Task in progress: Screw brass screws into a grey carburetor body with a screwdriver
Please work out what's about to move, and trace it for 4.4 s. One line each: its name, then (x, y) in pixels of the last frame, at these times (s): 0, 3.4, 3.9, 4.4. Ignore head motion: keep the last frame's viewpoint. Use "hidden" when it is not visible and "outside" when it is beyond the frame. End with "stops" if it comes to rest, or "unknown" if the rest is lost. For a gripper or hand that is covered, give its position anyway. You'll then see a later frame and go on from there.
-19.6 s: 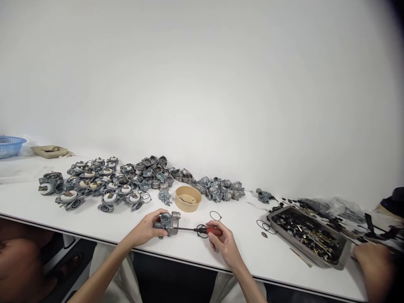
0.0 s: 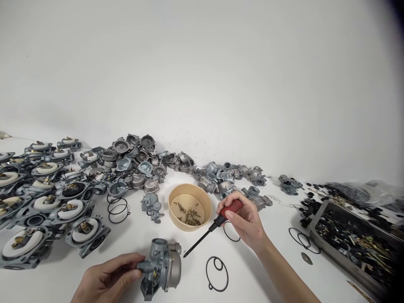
red-handled screwdriver: (217, 223) hidden hidden (239, 210)

